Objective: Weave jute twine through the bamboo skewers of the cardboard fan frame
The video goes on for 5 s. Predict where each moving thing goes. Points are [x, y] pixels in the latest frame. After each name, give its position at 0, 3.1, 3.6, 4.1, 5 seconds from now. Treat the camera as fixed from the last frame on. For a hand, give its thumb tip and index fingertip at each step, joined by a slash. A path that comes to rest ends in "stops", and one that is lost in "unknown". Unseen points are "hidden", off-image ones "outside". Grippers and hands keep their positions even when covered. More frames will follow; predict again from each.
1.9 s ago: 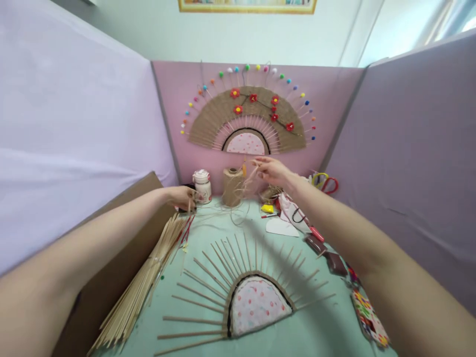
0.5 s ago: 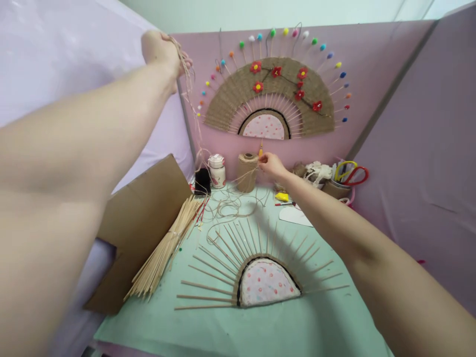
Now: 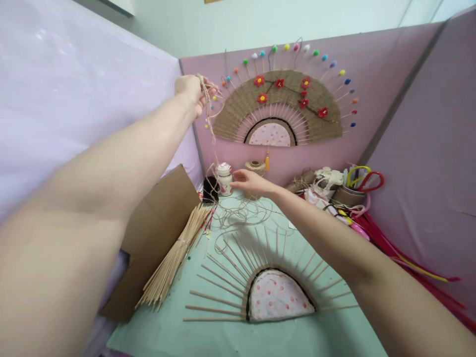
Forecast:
loose length of jute twine: [237, 210] [249, 216] [260, 223] [283, 229] [283, 235]
left hand: [203, 82]/[207, 79] [208, 172]/[198, 178] [305, 248]/[294, 262] [344, 291]/[346, 294] [348, 163]/[313, 188]
right hand: [230, 184]/[231, 176] outside [314, 281]/[308, 294] [324, 326]/[318, 300] outside/[466, 228]

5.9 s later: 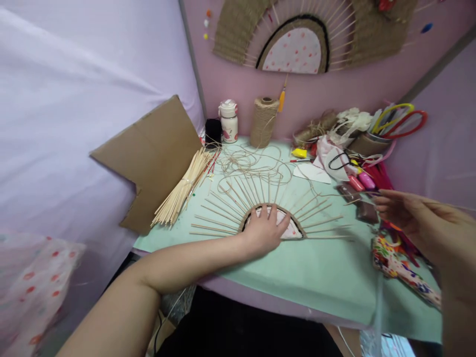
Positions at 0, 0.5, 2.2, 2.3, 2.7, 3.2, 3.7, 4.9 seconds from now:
cardboard fan frame with bare bamboo skewers: [269, 215] [295, 200] [225, 173] [231, 168] [240, 162] [250, 166] [252, 183] [253, 188]
loose length of jute twine: [251, 165] [259, 163] hidden hidden [301, 197] [324, 216] [322, 212] [325, 223]
left hand: [281, 236]/[289, 213] [282, 214]/[302, 199] [219, 168]/[226, 161] [227, 166]/[232, 156] [245, 170]/[242, 154] [257, 177]/[258, 166] [295, 204]/[303, 199] [308, 220]/[311, 212]
right hand: [397, 193]/[381, 193] [450, 149]/[436, 149] unknown

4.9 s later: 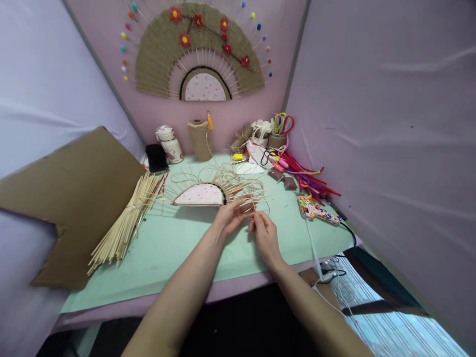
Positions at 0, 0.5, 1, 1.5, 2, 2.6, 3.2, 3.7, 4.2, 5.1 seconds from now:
floral-patterned hot glue gun: [315, 209] [315, 209] [315, 209] [314, 209] [306, 210] [289, 214] stops
left hand: [247, 200]/[248, 194] [248, 201]/[243, 190] [241, 194]/[243, 189] [230, 190]/[242, 191] [222, 195]/[232, 194] [231, 192]/[239, 186] [236, 194]/[243, 188] stops
right hand: [255, 214]/[250, 221] [255, 215]/[249, 221] [250, 225]/[251, 226] [319, 219]/[321, 207] unknown

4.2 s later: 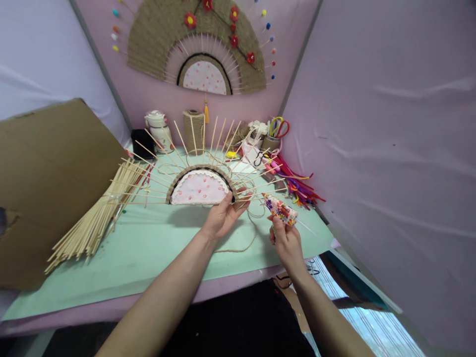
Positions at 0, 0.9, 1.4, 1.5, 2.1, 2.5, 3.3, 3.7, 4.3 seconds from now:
cardboard fan frame with bare bamboo skewers: [200, 181] [198, 182] [198, 182] [198, 182] [195, 180] [195, 177] [170, 150] [161, 157] [168, 153]
floral-patterned hot glue gun: [281, 210] [280, 213] [279, 213] [280, 213] [301, 213] [301, 214] [263, 182] [214, 194] [199, 210]
left hand: [232, 192]/[240, 187] [230, 191]/[238, 185] [230, 191]/[237, 185] [230, 191]/[237, 185] [224, 187]/[234, 183] [220, 183]/[231, 178] [178, 158]/[191, 145] [155, 169]/[169, 156] [167, 176]/[163, 166]
right hand: [276, 216]/[267, 223] [276, 218]/[267, 227] [275, 218]/[266, 228] [274, 218]/[266, 226] [300, 222]/[303, 215] [293, 219]/[286, 218] [257, 183]/[237, 198] [217, 194]/[209, 219] [200, 210]/[201, 238]

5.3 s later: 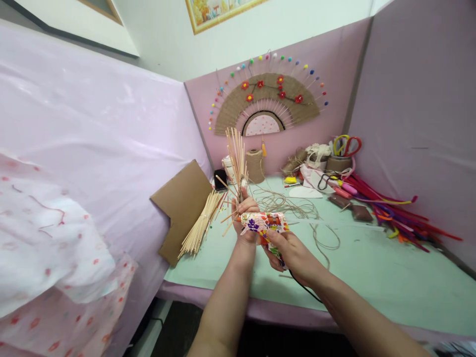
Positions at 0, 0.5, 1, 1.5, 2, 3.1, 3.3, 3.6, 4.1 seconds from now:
cardboard fan frame with bare bamboo skewers: [241, 186] [242, 187] [248, 184] [251, 188] [247, 190] stops
loose length of jute twine: [296, 209] [296, 209] [296, 209] [296, 209] [286, 218] [289, 212] stops
floral-patterned hot glue gun: [265, 225] [265, 226] [351, 230] [376, 246] [371, 245] stops
left hand: [237, 200]/[238, 193] [236, 201]/[240, 193] [244, 188]/[251, 181] [258, 192]/[268, 188] [262, 196]/[269, 191] [270, 201]/[273, 192] stops
right hand: [265, 229]/[264, 252] [265, 229]/[265, 253] [340, 238]/[342, 245] [388, 252]/[382, 234] [306, 256]/[306, 261] [304, 224]/[306, 227] [305, 224]/[307, 227] [306, 227]/[310, 230] [306, 224]/[312, 228]

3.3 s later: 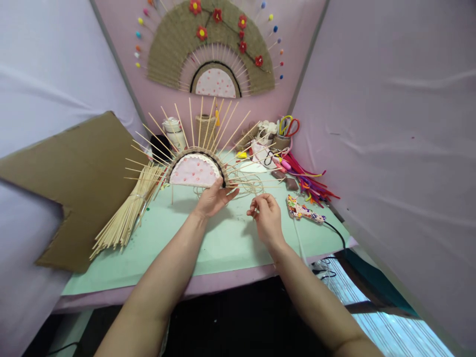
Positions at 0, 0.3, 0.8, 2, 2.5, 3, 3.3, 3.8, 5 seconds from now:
left hand: [224, 177]/[227, 167] [225, 178]/[227, 168] [227, 178]/[229, 169] [226, 178]/[229, 168] [227, 179]/[229, 168] [229, 179]/[230, 172] [234, 183]/[236, 181] stops

